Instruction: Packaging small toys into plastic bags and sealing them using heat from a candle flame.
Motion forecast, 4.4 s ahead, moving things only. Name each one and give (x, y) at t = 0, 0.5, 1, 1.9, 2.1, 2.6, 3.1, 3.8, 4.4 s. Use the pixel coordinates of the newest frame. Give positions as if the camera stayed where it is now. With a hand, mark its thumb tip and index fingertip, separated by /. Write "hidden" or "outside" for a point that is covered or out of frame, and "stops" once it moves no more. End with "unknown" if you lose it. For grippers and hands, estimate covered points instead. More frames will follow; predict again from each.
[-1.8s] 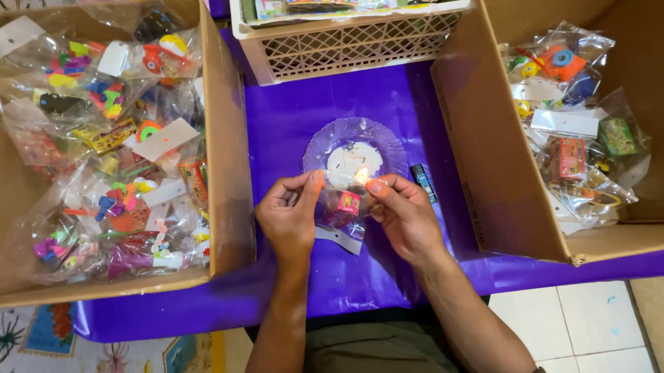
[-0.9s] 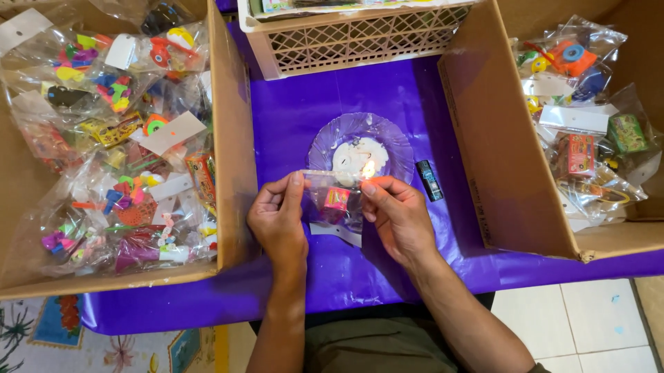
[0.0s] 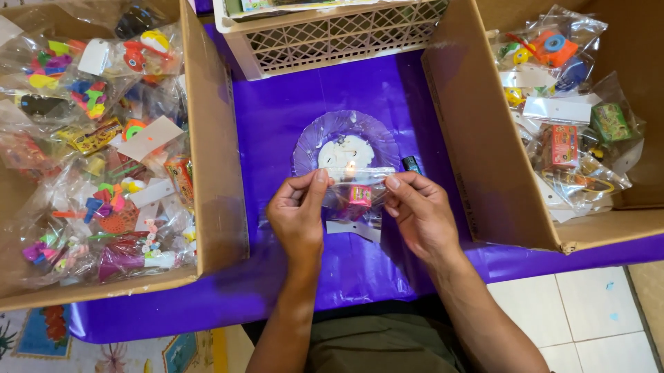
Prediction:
clear bag with pink toy box: (357, 200) (372, 216) (396, 250) (429, 298) (443, 304) (432, 268) (655, 190) hidden hidden
left hand: (325, 172)/(319, 171) (354, 198)/(344, 198) (397, 238)/(389, 228) (450, 314)/(447, 293) (451, 330)/(451, 281) (436, 309)/(425, 244) (432, 313)/(437, 262) (390, 291)/(394, 262) (100, 228)/(78, 259)
right hand: (390, 179)/(386, 181) (412, 218)/(404, 200) (411, 236)/(415, 232) (450, 286)/(449, 283) (461, 285)/(459, 284) (431, 302)/(442, 273) (640, 215)/outside (553, 137)/(557, 122) (222, 310)/(255, 315)

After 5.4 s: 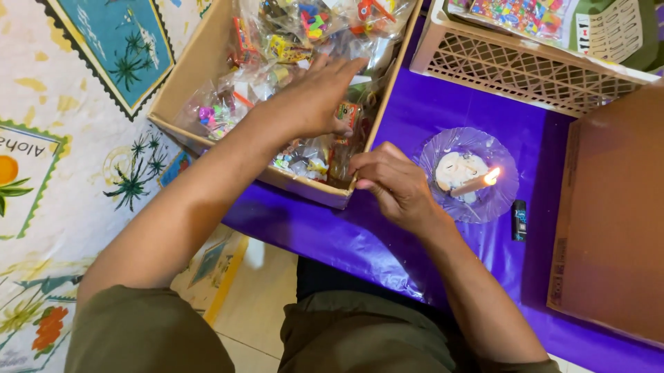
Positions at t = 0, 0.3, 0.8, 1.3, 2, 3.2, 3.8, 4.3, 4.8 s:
clear bag with orange toy box: (348, 117) (348, 117) (346, 132) (351, 94) (325, 93) (475, 300) (454, 278) (442, 282) (441, 280)
left hand: (346, 135)/(365, 57) (348, 130)/(359, 89) (347, 134)/(350, 118) (354, 70)/(331, 75) (298, 110)/(289, 56) (474, 245)/(477, 240) (437, 234)/(441, 222) (433, 234)/(434, 224) (431, 236)/(437, 217)
right hand: (358, 183)/(356, 183) (358, 163)/(357, 164) (359, 135)/(361, 151) (366, 166)/(345, 162) (352, 157)/(380, 107) (533, 234)/(519, 247) (483, 236)/(478, 243) (463, 239)/(462, 237) (456, 254)/(471, 238)

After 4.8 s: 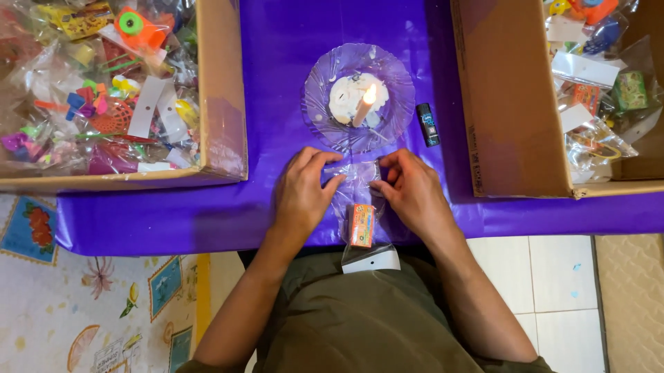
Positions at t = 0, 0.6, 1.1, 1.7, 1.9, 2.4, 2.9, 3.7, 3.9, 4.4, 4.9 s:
left hand: (341, 179)/(339, 158) (338, 175)/(341, 166) (340, 177)/(343, 170) (333, 177)/(335, 181) (332, 181)/(335, 183) (333, 186)/(344, 179) (331, 194)/(346, 178) (327, 187)/(335, 177) (325, 187)/(331, 177) (322, 184)/(325, 176) (333, 194)/(356, 170)
right hand: (374, 187)/(383, 165) (368, 171)/(367, 162) (365, 173)/(361, 166) (369, 171)/(366, 174) (372, 173)/(368, 178) (373, 178)/(365, 177) (374, 180)/(355, 176) (391, 176)/(371, 174) stops

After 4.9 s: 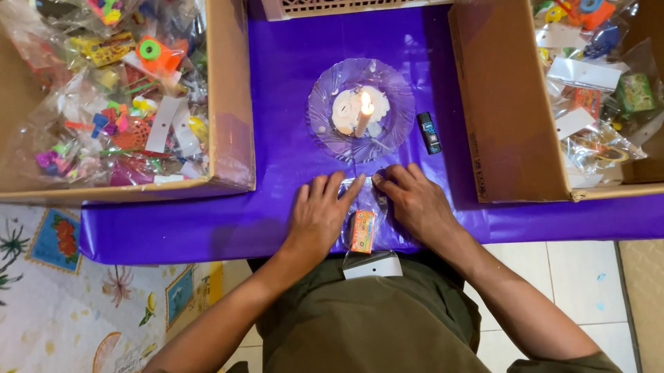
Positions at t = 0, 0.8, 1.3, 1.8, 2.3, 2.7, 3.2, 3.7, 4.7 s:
left hand: (339, 202)/(361, 179) (315, 202)/(335, 182) (332, 190)/(339, 173) (345, 187)/(344, 179) (344, 186)/(344, 185) (342, 186)/(341, 193) (342, 197)/(343, 195) (334, 203)/(353, 189) (337, 204)/(349, 192)
right hand: (392, 185)/(377, 186) (388, 192)/(383, 189) (368, 183)/(375, 180) (372, 183)/(372, 177) (376, 186)/(372, 179) (382, 187)/(375, 186) (380, 189)/(374, 192) (383, 189)/(377, 195) (386, 189)/(369, 193)

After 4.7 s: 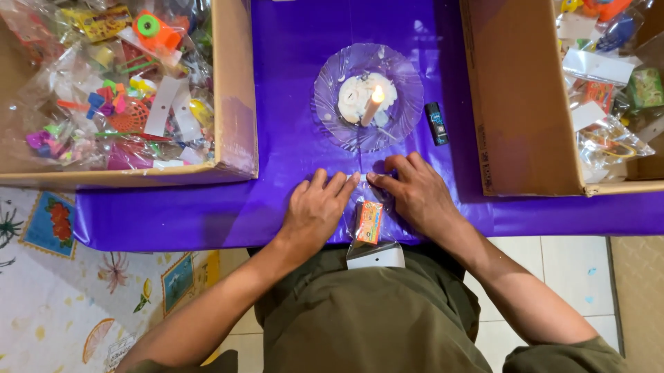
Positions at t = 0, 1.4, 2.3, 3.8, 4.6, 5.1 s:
left hand: (343, 193)/(355, 182) (337, 191)/(340, 180) (333, 187)/(339, 177) (336, 190)/(341, 181) (343, 197)/(367, 180) (328, 200)/(355, 182)
right hand: (393, 179)/(375, 183) (418, 162)/(398, 168) (394, 183)/(370, 186) (396, 193)/(389, 183) (384, 178)/(388, 178) (385, 179)/(393, 180)

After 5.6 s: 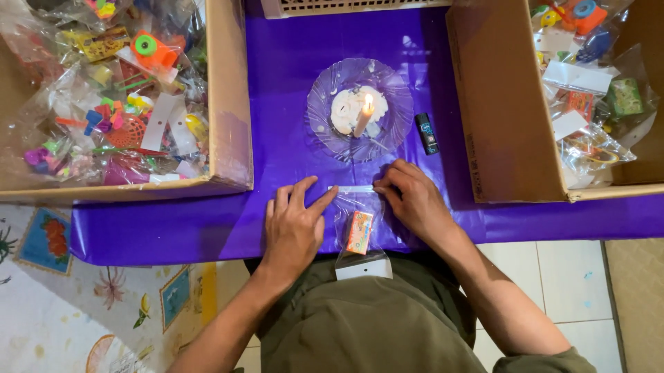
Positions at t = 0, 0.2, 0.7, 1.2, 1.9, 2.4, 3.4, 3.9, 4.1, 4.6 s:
clear bag with orange toy box: (360, 232) (360, 232) (360, 221) (361, 204) (356, 176) (352, 173) (337, 159) (336, 157) (338, 156) (353, 151)
left hand: (316, 214)/(336, 192) (329, 196)/(339, 176) (350, 183)/(350, 183) (343, 170)/(345, 164) (320, 149)/(319, 134) (320, 142)/(320, 139) (297, 125)/(300, 127) (296, 122)/(300, 131) (298, 122)/(302, 132) (314, 117)/(318, 128)
right hand: (377, 189)/(382, 188) (377, 192)/(381, 187) (378, 194)/(378, 179) (381, 173)/(382, 173) (375, 144)/(377, 146) (377, 138)/(376, 140) (359, 115)/(367, 129) (362, 114)/(366, 126) (364, 111)/(367, 126) (381, 105)/(379, 119)

